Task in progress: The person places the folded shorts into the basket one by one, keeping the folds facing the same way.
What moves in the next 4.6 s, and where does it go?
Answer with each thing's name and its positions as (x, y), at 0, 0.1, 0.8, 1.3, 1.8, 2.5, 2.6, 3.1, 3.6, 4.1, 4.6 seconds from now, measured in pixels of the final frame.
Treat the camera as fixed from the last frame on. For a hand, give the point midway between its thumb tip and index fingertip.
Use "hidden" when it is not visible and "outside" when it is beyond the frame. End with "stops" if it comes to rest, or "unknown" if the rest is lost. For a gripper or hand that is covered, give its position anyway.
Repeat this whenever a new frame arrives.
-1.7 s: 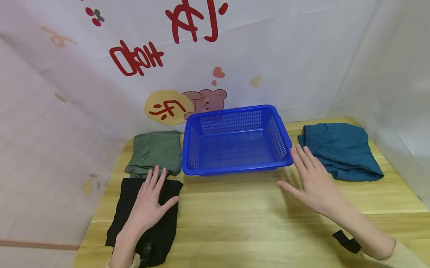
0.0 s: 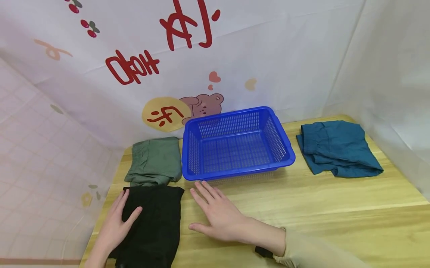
black folded shorts: (149, 225) (149, 225) (149, 225) (150, 225) (158, 224) (179, 223) (184, 223) (208, 222) (234, 219) (245, 216) (245, 215)
left hand: (134, 198) (131, 200) (123, 206) (124, 210) (133, 212) (153, 212) (159, 212) (182, 207) (209, 199) (220, 195) (222, 195)
right hand: (190, 207) (186, 207) (175, 210) (173, 210) (179, 200) (195, 199) (200, 199) (223, 197) (248, 192) (264, 190) (263, 191)

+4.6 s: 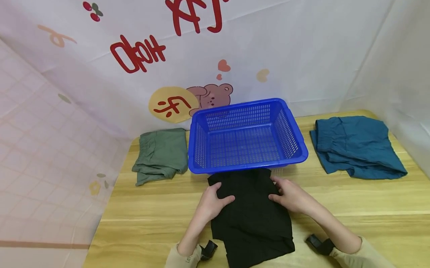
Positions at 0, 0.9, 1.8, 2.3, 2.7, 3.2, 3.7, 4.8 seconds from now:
black folded shorts: (251, 214) (253, 213) (254, 188) (253, 174) (250, 157) (245, 130) (238, 115) (234, 120)
left hand: (227, 191) (236, 197) (230, 189) (225, 178) (218, 158) (210, 132) (203, 113) (203, 106)
right hand: (271, 189) (265, 194) (282, 171) (283, 156) (282, 141) (272, 118) (265, 99) (256, 104)

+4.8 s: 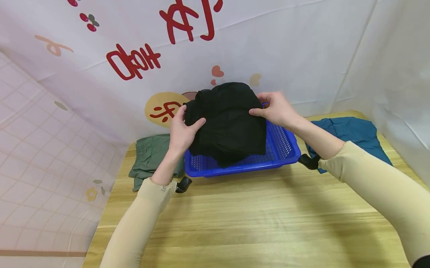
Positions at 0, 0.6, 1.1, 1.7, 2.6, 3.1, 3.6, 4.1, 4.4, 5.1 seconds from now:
black folded shorts: (227, 124) (232, 138) (231, 142) (233, 146) stops
left hand: (198, 111) (206, 123) (207, 127) (215, 142) (222, 152) (232, 138) (257, 140) (280, 144) unknown
right hand: (249, 108) (253, 118) (251, 125) (249, 134) (250, 149) (264, 135) (294, 134) (322, 136) (339, 138) (367, 141)

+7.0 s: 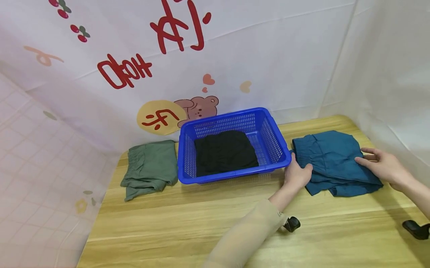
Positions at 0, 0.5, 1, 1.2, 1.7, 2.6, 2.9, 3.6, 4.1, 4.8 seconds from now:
teal folded shorts: (335, 162) (335, 167) (335, 168) (334, 168) (341, 169) (354, 152) (351, 143) (329, 125) (303, 115) (257, 115)
right hand: (365, 153) (362, 159) (360, 160) (361, 159) (372, 157) (388, 141) (387, 133) (364, 108) (336, 96) (281, 93)

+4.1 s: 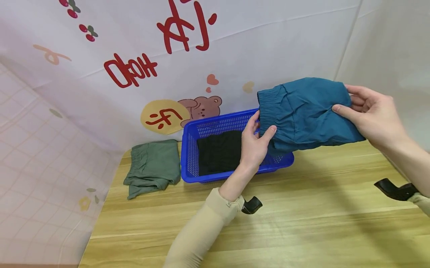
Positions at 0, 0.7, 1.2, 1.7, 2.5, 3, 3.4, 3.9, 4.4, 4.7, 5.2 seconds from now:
teal folded shorts: (307, 115) (262, 114) (221, 127) (207, 142) (226, 145) (228, 147) stops
left hand: (268, 116) (227, 117) (189, 127) (177, 136) (202, 141) (204, 142) (206, 146) (208, 151) (209, 151) (208, 148) (208, 144)
right hand: (338, 97) (284, 93) (241, 108) (224, 121) (245, 130) (249, 132) (244, 134) (245, 144) (245, 145) (246, 140) (241, 138)

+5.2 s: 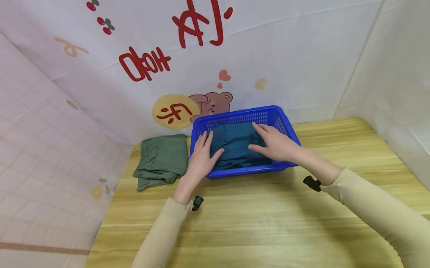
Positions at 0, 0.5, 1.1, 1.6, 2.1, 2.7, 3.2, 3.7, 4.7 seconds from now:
green folded shorts: (163, 160) (163, 160) (163, 160) (163, 160) (163, 160) (163, 160) (163, 160) (163, 159) (161, 173)
left hand: (218, 140) (208, 148) (188, 159) (165, 166) (150, 169) (142, 168) (142, 167) (149, 171) (141, 175)
right hand: (252, 135) (238, 148) (217, 161) (194, 170) (177, 173) unknown

